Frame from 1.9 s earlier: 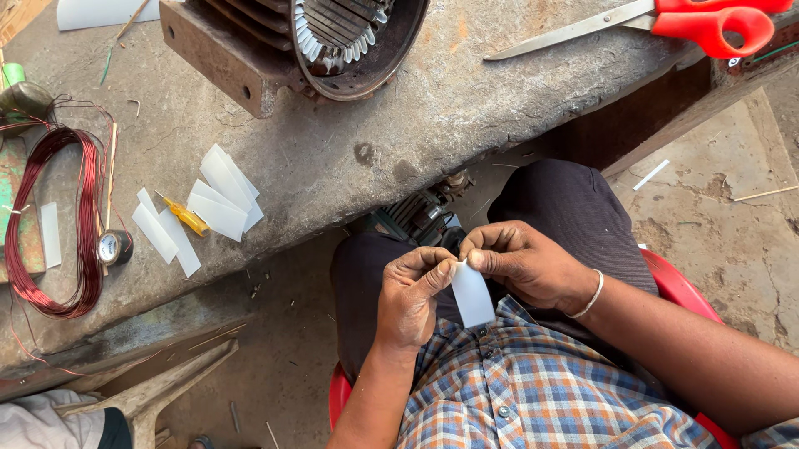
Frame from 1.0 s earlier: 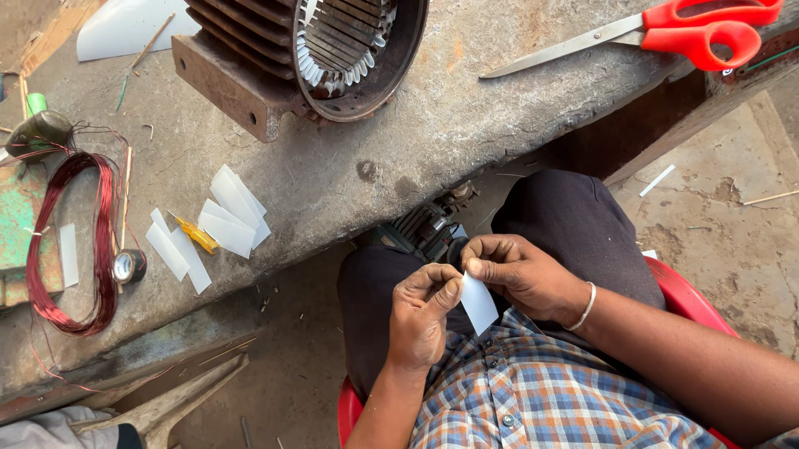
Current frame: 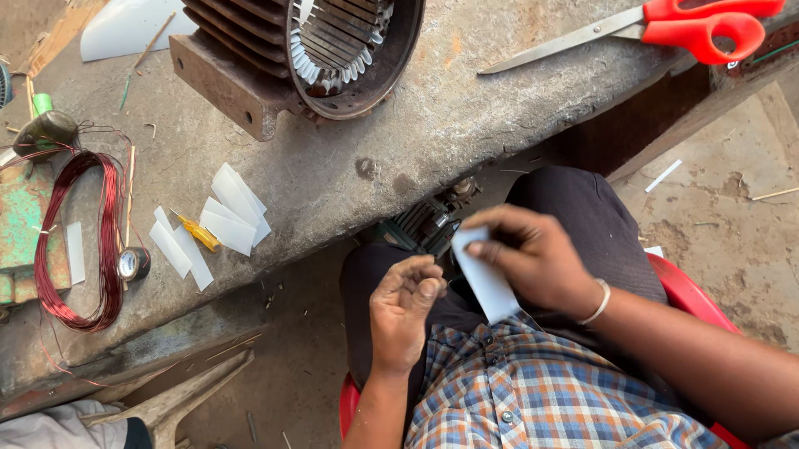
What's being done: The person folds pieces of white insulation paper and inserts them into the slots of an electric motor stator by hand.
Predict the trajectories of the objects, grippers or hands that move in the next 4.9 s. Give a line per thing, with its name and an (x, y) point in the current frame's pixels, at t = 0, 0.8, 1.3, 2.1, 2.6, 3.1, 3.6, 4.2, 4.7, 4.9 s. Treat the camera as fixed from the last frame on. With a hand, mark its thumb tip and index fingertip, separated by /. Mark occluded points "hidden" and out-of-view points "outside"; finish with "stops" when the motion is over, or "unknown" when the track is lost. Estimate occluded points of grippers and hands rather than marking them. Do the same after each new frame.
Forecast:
white insulation paper strip: (486, 277) (472, 303) (473, 302) (474, 305) (463, 308) (460, 304) (439, 299) (455, 118) (550, 65) (556, 58)
red-handled scissors: (630, 24) (630, 24) (630, 24) (630, 24) (630, 24) (630, 24) (630, 24) (695, 72) (771, 79) (769, 76)
left hand: (441, 286)/(436, 264) (454, 275)/(449, 263) (461, 277)/(454, 266) (456, 287)/(457, 284) (451, 285)/(453, 283) (451, 299)/(447, 295) (433, 293)/(423, 293) (486, 138)/(495, 126) (601, 145)/(594, 75) (593, 140)/(601, 67)
right hand: (473, 251)/(466, 231) (465, 272)/(455, 260) (469, 270)/(463, 263) (472, 273)/(466, 281) (464, 276)/(460, 281) (462, 285)/(455, 284) (450, 310)/(456, 298) (597, 55)/(598, 19) (639, 72)/(627, 59) (648, 77)/(625, 61)

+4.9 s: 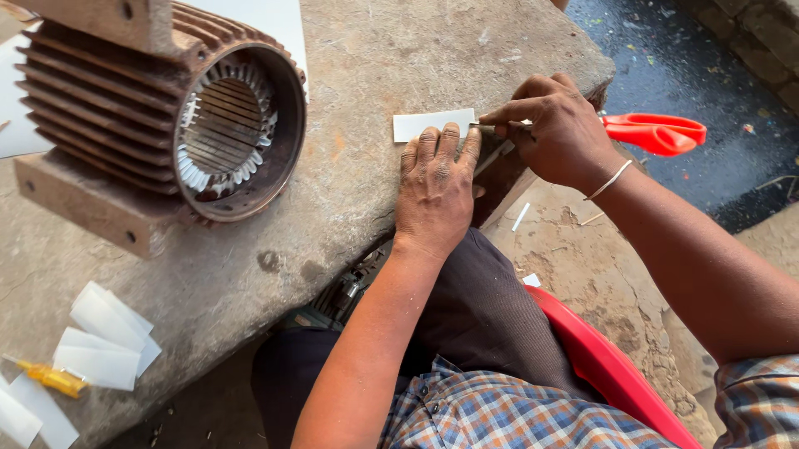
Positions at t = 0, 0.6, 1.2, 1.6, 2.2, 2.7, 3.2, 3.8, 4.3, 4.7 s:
white insulation paper strip: (433, 123) (439, 124) (450, 119) (448, 119) (440, 123) (448, 126) (446, 128) (447, 123) (449, 123) (434, 149)
red-handled scissors: (592, 127) (603, 123) (614, 132) (609, 154) (650, 154) (620, 138) (616, 123) (601, 130) (612, 130) (593, 136)
left hand: (481, 188)/(471, 128) (462, 169)/(476, 131) (471, 173)/(465, 121) (466, 175)/(465, 125) (475, 153)/(477, 128) (509, 184)/(490, 132) (472, 173)/(490, 131) (474, 181)/(489, 132) (476, 186)/(469, 126) (471, 181)/(458, 145)
right hand: (508, 131)/(487, 121) (504, 113)/(495, 108) (518, 124)/(502, 119) (514, 159)/(502, 149) (562, 120)/(549, 109) (520, 129)/(510, 120) (514, 123)/(505, 115) (511, 108)/(498, 100) (513, 127)/(498, 121) (503, 143)/(484, 131)

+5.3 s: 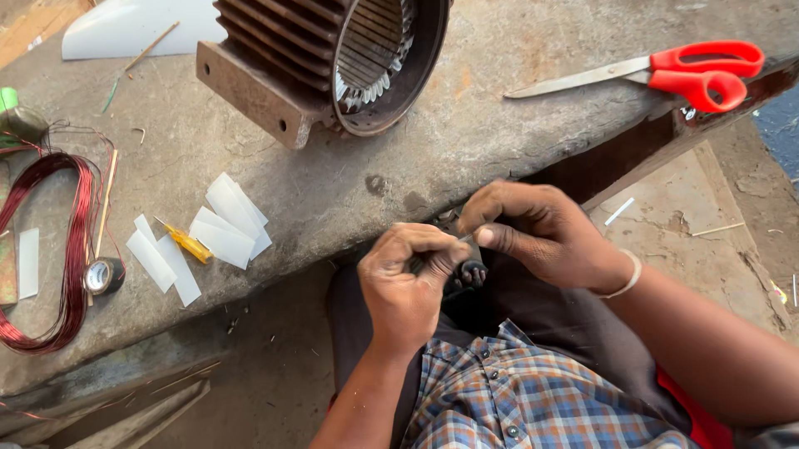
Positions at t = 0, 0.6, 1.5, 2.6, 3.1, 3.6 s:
white insulation paper strip: (464, 246) (418, 239) (427, 100) hidden hidden hidden
left hand: (468, 249)/(452, 246) (399, 252)/(386, 221) (366, 284)/(350, 263) (359, 281)/(350, 265) unknown
right hand: (482, 239)/(469, 229) (408, 275)/(396, 214) (399, 96)/(403, 89) (402, 98)/(391, 68) (361, 123)/(371, 115) (397, 117)/(388, 88)

